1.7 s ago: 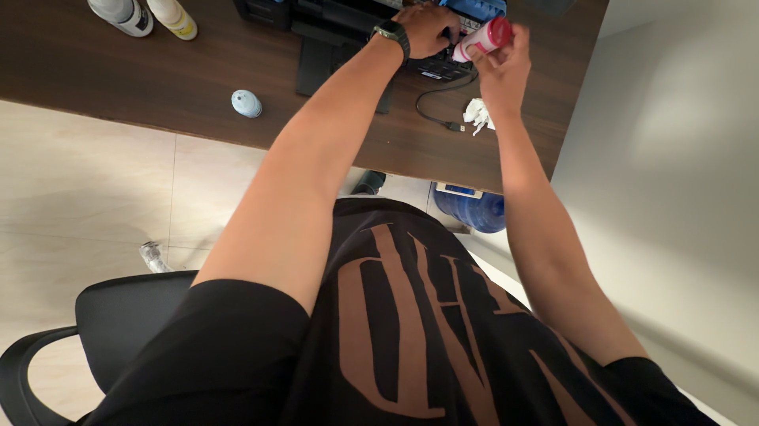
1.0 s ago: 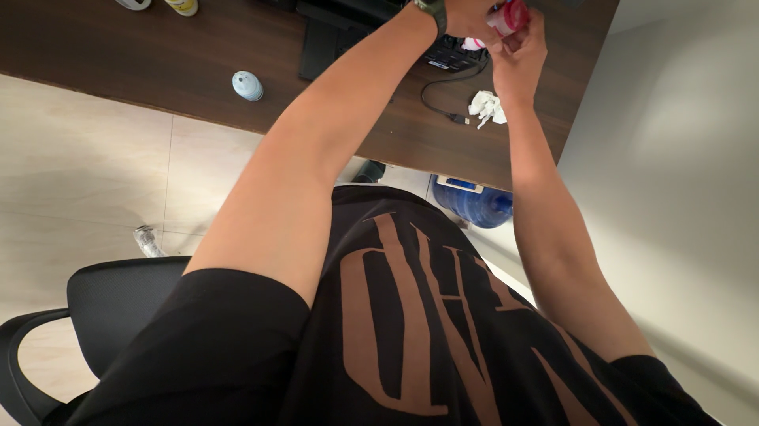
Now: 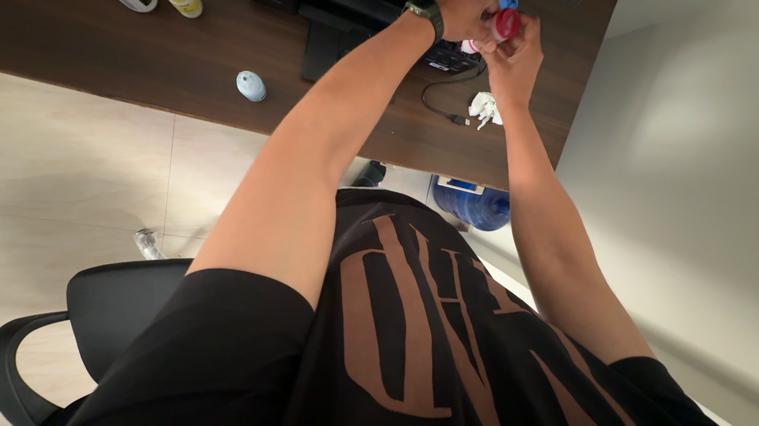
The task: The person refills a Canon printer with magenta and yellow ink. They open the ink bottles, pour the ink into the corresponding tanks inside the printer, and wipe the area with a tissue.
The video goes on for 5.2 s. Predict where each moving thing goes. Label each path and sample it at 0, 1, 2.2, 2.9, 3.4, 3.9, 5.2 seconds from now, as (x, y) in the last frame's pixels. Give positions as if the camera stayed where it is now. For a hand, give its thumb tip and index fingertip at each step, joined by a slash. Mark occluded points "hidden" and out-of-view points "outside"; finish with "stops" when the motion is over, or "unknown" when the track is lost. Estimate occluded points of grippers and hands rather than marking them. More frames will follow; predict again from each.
magenta ink bottle: (498, 30) (492, 42) (485, 46) stops
left hand: (493, 47)/(488, 25) (483, 57)/(482, 35) (479, 66)/(476, 39) stops
right hand: (477, 39)/(508, 20) (479, 46)/(500, 33) (471, 57)/(494, 38) stops

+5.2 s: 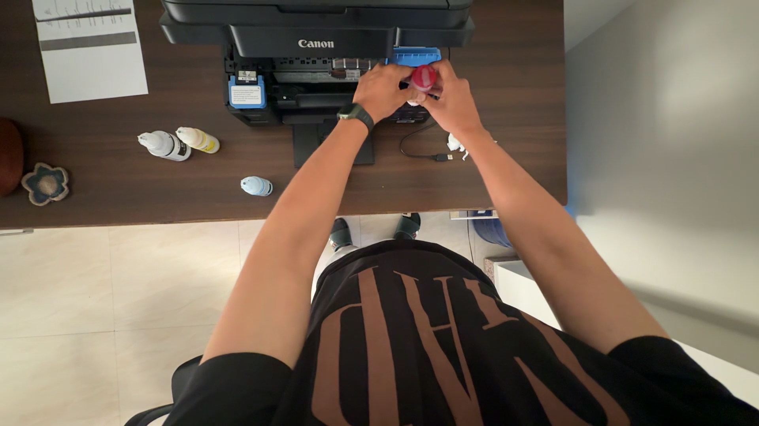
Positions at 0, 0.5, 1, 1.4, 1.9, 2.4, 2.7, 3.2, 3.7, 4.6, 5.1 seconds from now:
left hand: (424, 96)/(413, 77) (423, 97)/(414, 78) (421, 95)/(415, 77) (421, 97)/(414, 72) (420, 101)/(422, 63) (420, 93)/(417, 63) (425, 93)/(414, 67) (420, 98)/(425, 58) (422, 103)/(429, 63) stops

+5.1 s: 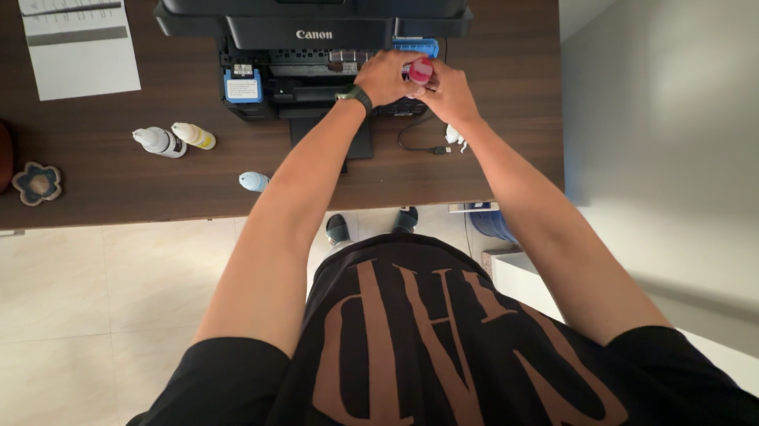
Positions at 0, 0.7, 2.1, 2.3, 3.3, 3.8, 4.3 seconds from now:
magenta ink bottle: (420, 73) (418, 72) (438, 77) (439, 78) (446, 88) (463, 99) (467, 107)
left hand: (421, 93)/(424, 56) (420, 91)/(421, 55) (394, 84)/(396, 79) (396, 87)/(398, 82) (398, 88)/(399, 85) (402, 90)/(404, 82) (404, 86)/(406, 87)
right hand: (408, 92)/(417, 70) (408, 89)/(417, 69) (425, 82)/(438, 67) (429, 82)/(439, 69) (448, 81)/(451, 84) (480, 96)/(466, 95) (484, 102)/(469, 103)

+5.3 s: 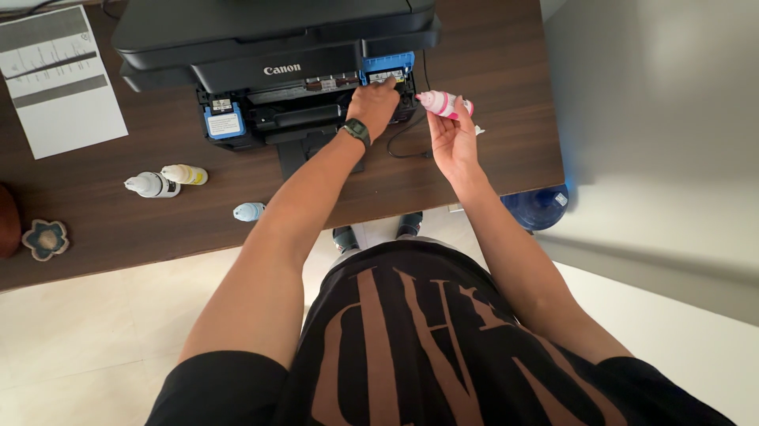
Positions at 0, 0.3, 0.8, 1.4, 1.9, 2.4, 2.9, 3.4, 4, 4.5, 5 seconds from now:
magenta ink bottle: (446, 104) (443, 103) (404, 114) (385, 123) (363, 132) (362, 140) (336, 142) (285, 152) (241, 165) (211, 177) (210, 187)
translucent ink bottle cap: hidden hidden (359, 110) (349, 112) (334, 109) (336, 120) (305, 123) (253, 140) (200, 155) (175, 171) (163, 182)
left hand: (381, 104)/(383, 103) (398, 106)/(397, 91) (337, 92)/(349, 86) (343, 100)/(345, 91) (328, 108)/(319, 89) (331, 101)/(332, 95) (296, 107)/(302, 98) (240, 122)/(246, 113) (188, 137)/(200, 129) (167, 151)/(181, 142) (152, 161)/(164, 153)
right hand: (463, 100)/(449, 100) (459, 97)/(446, 96) (411, 112)/(422, 103) (417, 118)/(404, 116) (383, 135)/(381, 129) (376, 133)/(367, 132) (354, 121)/(336, 152) (291, 168)/(303, 141) (262, 142)/(255, 146) (216, 177)/(222, 163) (220, 148)/(218, 182)

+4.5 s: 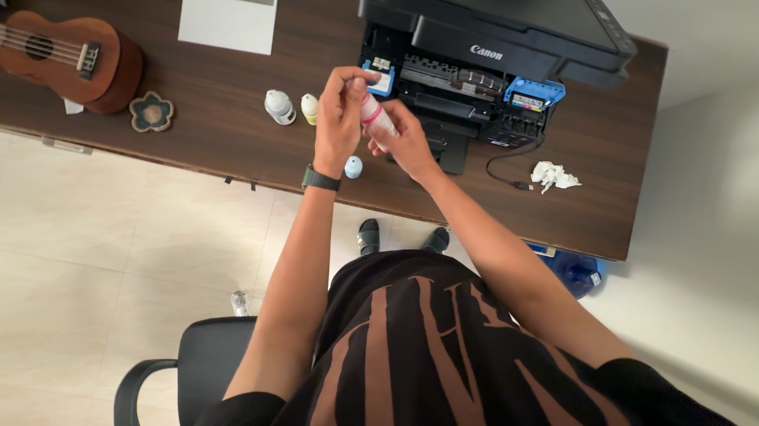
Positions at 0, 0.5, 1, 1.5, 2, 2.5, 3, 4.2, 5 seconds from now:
magenta ink bottle: (377, 120) (366, 128) (376, 128) (378, 128) (380, 109) (346, 124) (310, 130) (344, 107) (344, 107)
translucent ink bottle cap: (363, 99) (345, 104) (358, 98) (369, 92) (377, 87) (349, 119) (309, 124) (334, 100) (334, 100)
light blue ink bottle: (353, 167) (353, 167) (353, 167) (353, 167) (353, 167) (353, 167) (353, 167) (370, 154) (490, 138)
left hand: (360, 79)/(369, 78) (345, 82)/(355, 81) (355, 79)/(368, 76) (362, 78)/(368, 73) (384, 111)/(375, 84) (349, 128)/(338, 113) (311, 127)/(295, 123) (372, 154)/(364, 141) (491, 145)/(490, 131)
right hand: (371, 122)/(370, 113) (384, 99)/(358, 128) (388, 94)/(361, 120) (394, 84)/(374, 127) (395, 84)/(377, 100) (383, 121)/(378, 121) (376, 137)/(375, 132) (494, 127)/(492, 120) (513, 116)/(520, 116)

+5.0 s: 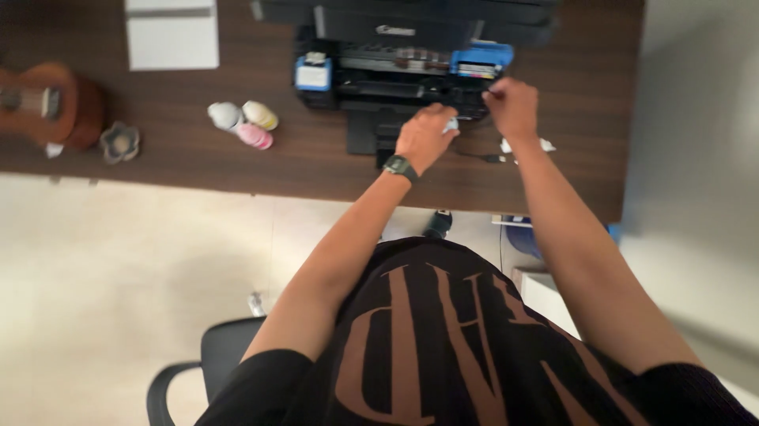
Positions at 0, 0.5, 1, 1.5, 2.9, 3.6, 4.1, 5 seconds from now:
light blue ink bottle: (449, 124) (430, 133) (429, 136) (427, 139) (296, 138) stops
yellow ink bottle: (261, 115) (261, 115) (261, 115) (261, 115) (261, 115) (261, 115) (261, 115) (350, 112)
left hand: (454, 131)/(452, 116) (437, 135)/(433, 119) (435, 138)/(431, 123) (434, 138)/(430, 123) (301, 139)/(289, 126) (295, 126)/(276, 118) (255, 94)/(248, 79) (328, 93)/(323, 83)
right hand: (482, 95)/(489, 93) (500, 95)/(499, 88) (502, 94)/(500, 87) (498, 94)/(498, 88) (497, 93)/(502, 85) (507, 76)/(509, 73) (505, 65)/(507, 65) (456, 101)/(458, 86)

